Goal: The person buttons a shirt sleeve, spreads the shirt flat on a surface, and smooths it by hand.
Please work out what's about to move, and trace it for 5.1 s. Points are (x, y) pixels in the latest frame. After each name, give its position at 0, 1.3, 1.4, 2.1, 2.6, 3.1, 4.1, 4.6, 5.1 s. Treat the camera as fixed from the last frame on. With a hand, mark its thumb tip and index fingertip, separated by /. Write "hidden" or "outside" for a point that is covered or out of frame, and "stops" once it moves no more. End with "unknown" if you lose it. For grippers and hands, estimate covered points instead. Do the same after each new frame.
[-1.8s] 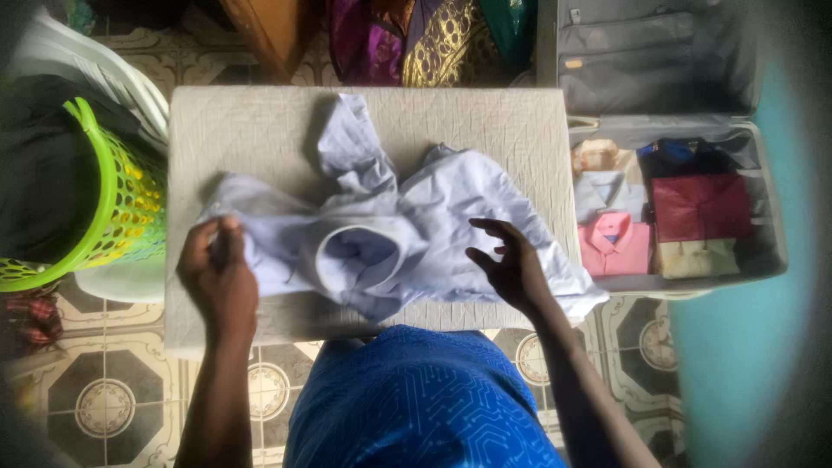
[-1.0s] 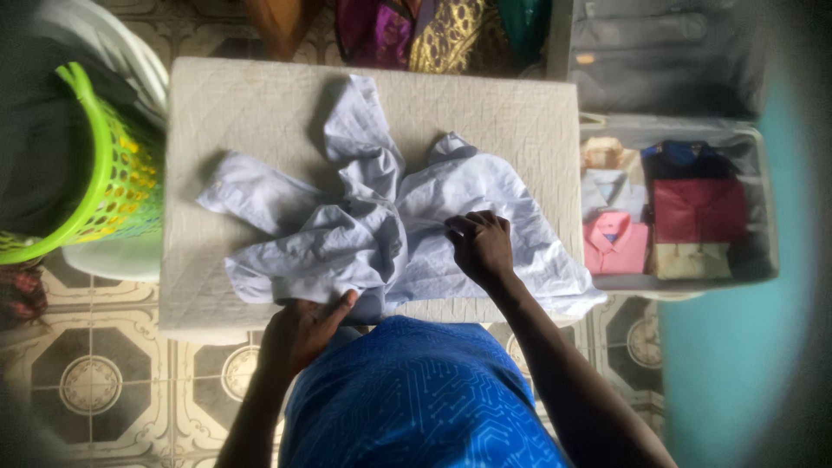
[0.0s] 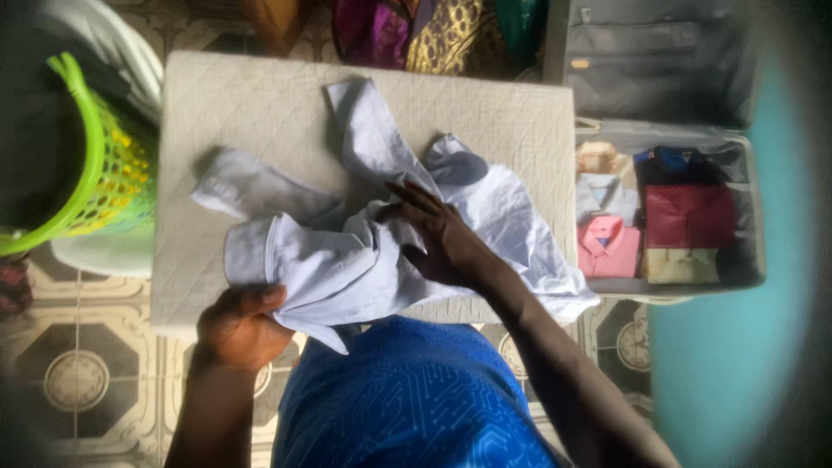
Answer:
light blue button-up shirt: (387, 247) (422, 235) (428, 233) (394, 236) (365, 62) (424, 47) (392, 23) (393, 74) outside
left hand: (274, 294)/(312, 254) (317, 220)/(314, 189) (327, 220)/(325, 188) (191, 156)/(176, 148) unknown
right hand: (405, 250)/(378, 211) (487, 251)/(485, 246) (497, 256)/(495, 247) (515, 137)/(511, 126) outside outside outside outside unknown

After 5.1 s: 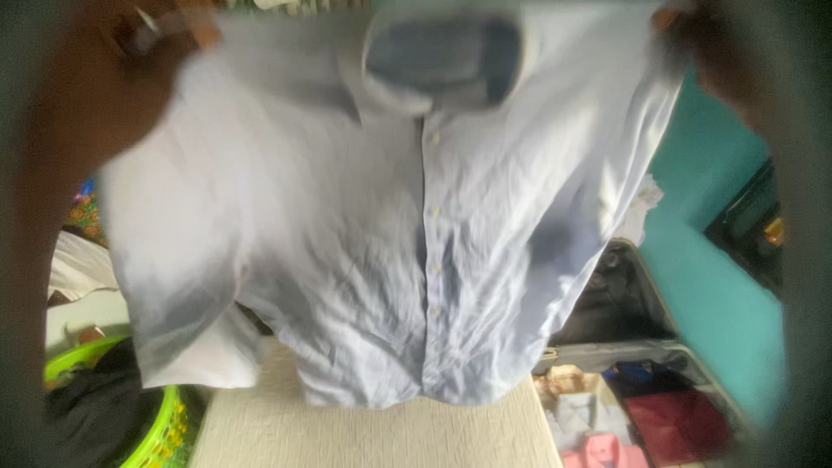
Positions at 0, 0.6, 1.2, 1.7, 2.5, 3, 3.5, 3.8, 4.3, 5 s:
light blue button-up shirt: (422, 227) (551, 324) (473, 316) (429, 312) (424, 316) (401, 319) (400, 335) (386, 338) (382, 346) (387, 346)
left hand: (211, 71)/(203, 55) (240, 230)/(240, 237) (244, 351)/(250, 359) (260, 381)/(267, 391) (249, 405)/(251, 419) (260, 302)/(260, 321) (263, 315)/(248, 325) (239, 377)/(218, 395) (268, 417)/(251, 451) (342, 390)/(327, 386)
right hand: (645, 55)/(655, 58) (555, 168)/(564, 175) (396, 197)/(402, 200) (330, 215)/(331, 217) (294, 270)/(281, 257) (402, 291)/(402, 271) (498, 312)/(508, 289) (555, 328)/(579, 320) (548, 373)/(556, 377) (577, 409)/(588, 410)

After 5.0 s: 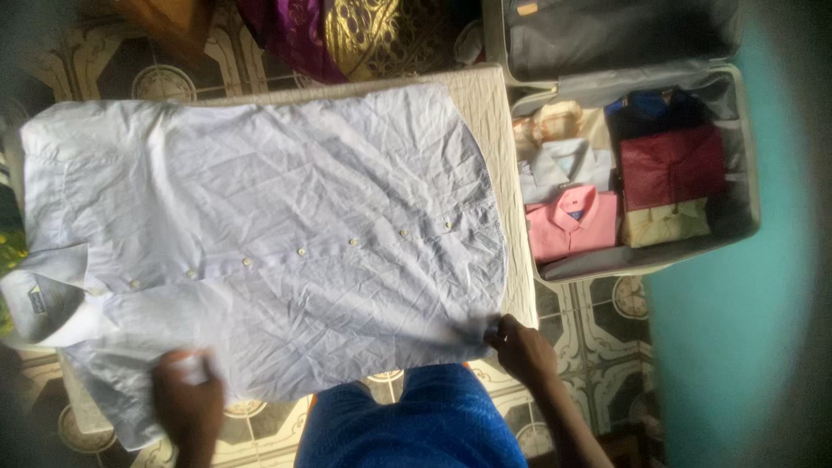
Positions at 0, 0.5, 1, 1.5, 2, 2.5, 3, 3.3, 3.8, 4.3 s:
light blue button-up shirt: (273, 254) (266, 249) (284, 238) (317, 237) (241, 250) stops
left hand: (211, 353)/(189, 355) (455, 312)/(448, 302) (505, 331)/(496, 315) (521, 330)/(515, 313) (264, 199)/(244, 177) (233, 185)/(200, 153) (223, 171)/(195, 126) (222, 175)/(194, 129) (209, 173)/(183, 129) (216, 179)/(189, 131)
right hand: (486, 338)/(499, 331) (504, 213)/(512, 211) (447, 93)/(460, 83) (481, 76)/(500, 78) (324, 190)/(328, 141) (344, 138)/(343, 111) (404, 83)/(431, 48) (260, 166)/(255, 122) (440, 147)/(477, 116) (297, 142)/(309, 91)

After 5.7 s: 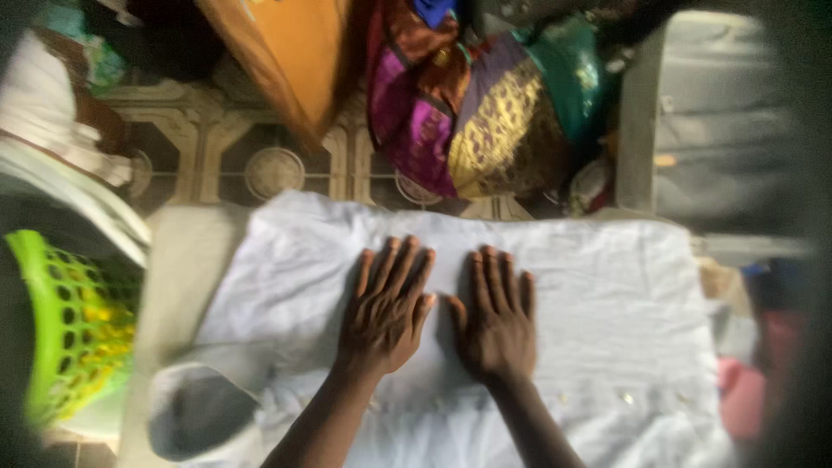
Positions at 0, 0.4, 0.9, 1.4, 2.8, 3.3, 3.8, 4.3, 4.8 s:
left hand: (426, 293)/(418, 245) (283, 233)/(264, 185) (205, 232)/(200, 231) outside outside outside/(485, 407) outside/(498, 414) outside/(487, 409) outside/(459, 428)
right hand: (453, 297)/(482, 253) (453, 306)/(482, 259) (457, 305)/(487, 260) (464, 300)/(494, 254) outside (569, 432)/(586, 381) outside/(515, 441) (645, 464)/(712, 437) outside/(535, 407)

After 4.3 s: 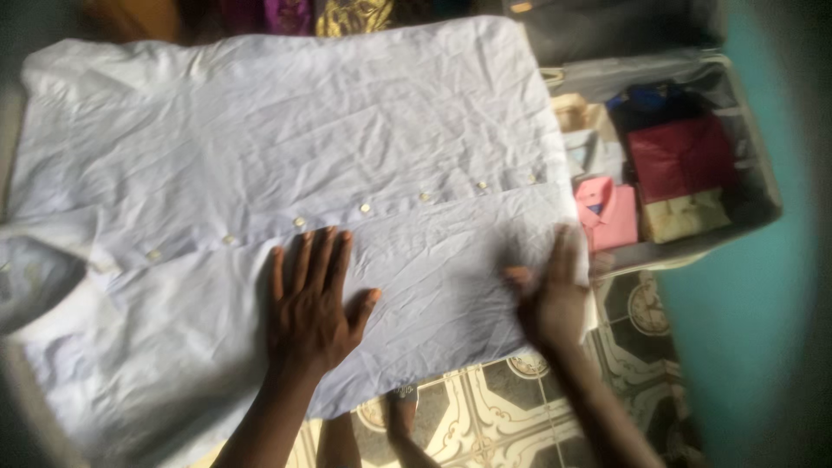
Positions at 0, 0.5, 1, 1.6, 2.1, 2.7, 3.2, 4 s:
left hand: (375, 287)/(342, 229) (345, 309)/(319, 254) (36, 404)/outside (43, 389)/outside (135, 381)/(114, 334) (297, 309)/(292, 279) (336, 294)/(305, 237) (335, 288)/(310, 239)
right hand: (516, 268)/(568, 232) (364, 290)/(394, 225) (372, 294)/(402, 230) (372, 294)/(405, 228) (374, 297)/(406, 232) (365, 287)/(396, 224) (325, 307)/(340, 247) (385, 312)/(384, 268)

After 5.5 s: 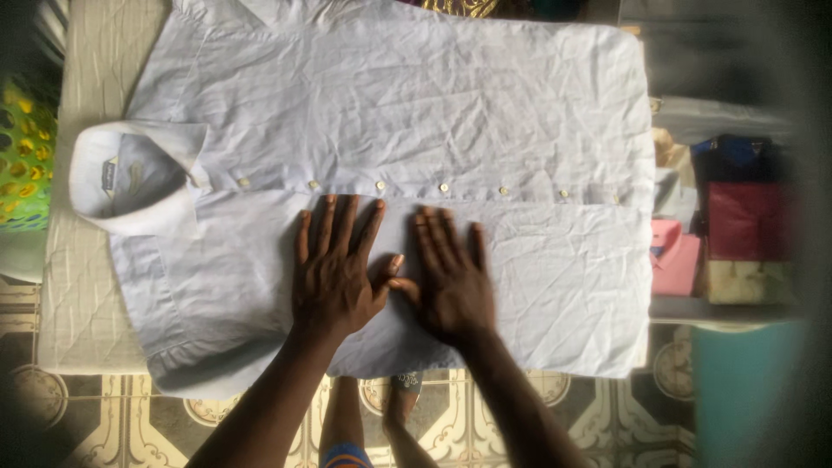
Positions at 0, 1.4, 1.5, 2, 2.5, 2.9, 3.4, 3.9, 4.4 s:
light blue button-up shirt: (380, 189) (380, 189) (380, 189) (393, 199) (393, 203) (396, 196) (383, 196) (384, 197) (384, 224)
left hand: (397, 259)/(377, 199) (132, 275)/(94, 241) (118, 246)/(75, 226) (206, 197)/(191, 201) (208, 192)/(189, 198) (144, 278)/(106, 290) (132, 307)/(130, 312) (113, 312)/(117, 317) (119, 348)/(118, 360)
right hand: (390, 280)/(422, 214) (494, 268)/(536, 216) (496, 268)/(539, 218) (493, 271)/(536, 219) (494, 271)/(535, 221) (510, 272)/(549, 222) (587, 311)/(594, 334) (610, 333)/(610, 331) (616, 337)/(626, 342)

